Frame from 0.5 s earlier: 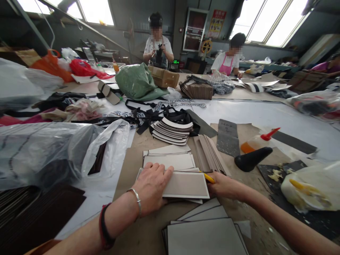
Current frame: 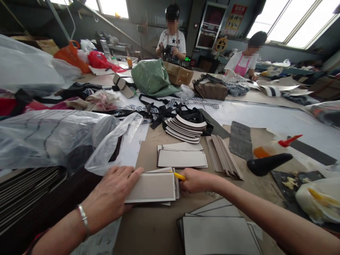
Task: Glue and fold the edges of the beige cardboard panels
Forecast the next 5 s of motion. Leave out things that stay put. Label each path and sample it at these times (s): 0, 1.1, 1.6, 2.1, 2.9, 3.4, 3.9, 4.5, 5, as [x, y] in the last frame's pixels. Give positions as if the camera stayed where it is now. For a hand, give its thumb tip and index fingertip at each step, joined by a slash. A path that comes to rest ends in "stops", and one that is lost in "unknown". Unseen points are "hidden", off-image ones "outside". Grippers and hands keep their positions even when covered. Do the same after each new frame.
yellow-handled glue brush: [181, 177] [240, 230] [242, 221] [244, 213] [283, 248] [289, 241] [264, 251] outside [241, 250]
stack of white-bordered beige panels: [149, 188] [115, 197] stops
small stack of off-white panels: [215, 223] [207, 221] [210, 214] [213, 207] [220, 207] [220, 209] [220, 207] [224, 208] [226, 211]
off-white rectangular panel: [218, 237] [211, 231] [214, 220] [216, 211] [225, 216] [224, 217] [223, 217] [226, 218] [230, 221]
left hand: [129, 196]/[143, 173] outside/[200, 223] unknown
right hand: [185, 188]/[184, 194] outside/[219, 205] unknown

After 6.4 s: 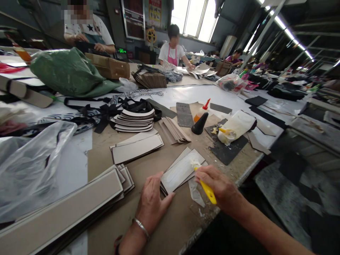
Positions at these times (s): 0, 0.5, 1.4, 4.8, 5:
yellow-handled glue brush: [204, 183] [185, 213] [203, 167] hidden [224, 218]
small stack of off-white panels: [181, 167] [183, 167] [180, 168] [183, 160] [183, 160]
off-white rectangular panel: [183, 171] [184, 171] [182, 172] [188, 193] [188, 193]
beige cardboard strip: hidden hidden hidden [170, 194] [185, 219]
left hand: [169, 191]/[164, 174] [168, 191]/[165, 174] [169, 192]/[164, 172] [148, 212]/[139, 193] [179, 241]/[161, 215]
right hand: [198, 181]/[192, 178] [178, 210]/[177, 212] [195, 165]/[195, 168] unknown

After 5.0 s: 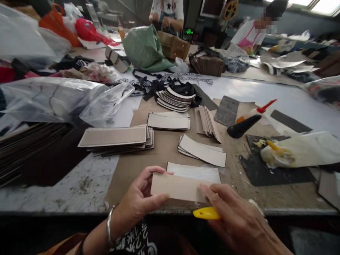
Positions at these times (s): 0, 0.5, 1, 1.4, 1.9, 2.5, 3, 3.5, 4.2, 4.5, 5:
yellow-handled glue brush: [218, 213] [220, 226] [226, 186] [209, 180] [205, 179] [204, 180] [203, 180] [210, 180] [226, 189] stops
off-white rectangular panel: [193, 173] [193, 173] [191, 176] [187, 176] [187, 175] [186, 176] [187, 177] [188, 177] [193, 178] stops
beige cardboard strip: [181, 188] [196, 217] [205, 180] [188, 176] [188, 176] [187, 176] [187, 177] [188, 177] [193, 178] stops
left hand: [168, 194]/[164, 173] [183, 237]/[179, 189] [169, 183]/[170, 161] [169, 185]/[168, 158] [169, 184]/[169, 162] [169, 184]/[171, 170] [168, 184]/[172, 172] [168, 184]/[172, 173] [171, 183]/[177, 174] [170, 184]/[177, 174] [187, 208]/[190, 179]
right hand: [213, 206]/[202, 186] [216, 231]/[207, 213] [215, 189]/[214, 178] [201, 184]/[199, 174] [199, 183]/[197, 174] [199, 184]/[198, 176] [200, 185]/[198, 175] [204, 186]/[203, 171] [217, 189]/[216, 175] stops

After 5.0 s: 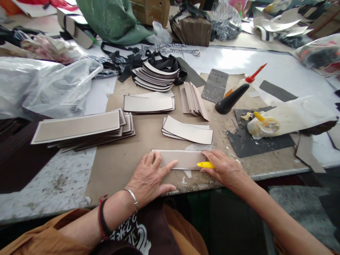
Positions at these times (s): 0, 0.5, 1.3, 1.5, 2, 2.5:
yellow-handled glue brush: [211, 166] [213, 167] [205, 187] [205, 187] [222, 163] [220, 171]
left hand: [174, 188]/[176, 161] [180, 189]/[176, 162] [187, 198]/[184, 163] [187, 195]/[184, 164] [186, 192]/[184, 165] [176, 177]/[173, 156]
right hand: [203, 167]/[202, 154] [207, 166]/[205, 153] [206, 177]/[194, 165] [207, 177]/[194, 165] [207, 158]/[207, 158] [201, 162]/[212, 167]

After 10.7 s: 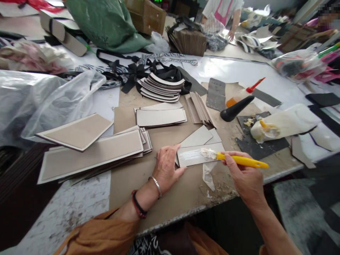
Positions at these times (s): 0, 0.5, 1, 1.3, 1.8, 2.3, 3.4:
yellow-handled glue brush: [234, 159] [260, 166] [286, 193] [255, 188] [254, 209] [230, 213] [261, 206]
off-white rectangular panel: [201, 154] [211, 158] [218, 178] [214, 179] [215, 177] [216, 176] [212, 179]
left hand: [183, 166]/[182, 147] [188, 168]/[195, 152] [197, 193]/[200, 176] [193, 193]/[196, 175] [192, 193]/[192, 173] [193, 195]/[193, 169] [191, 195]/[190, 170]
right hand: [226, 155]/[226, 154] [253, 162]/[251, 159] [275, 189]/[271, 182] [248, 188]/[244, 182] [242, 204]/[235, 196] [220, 212]/[216, 205] [246, 198]/[244, 193]

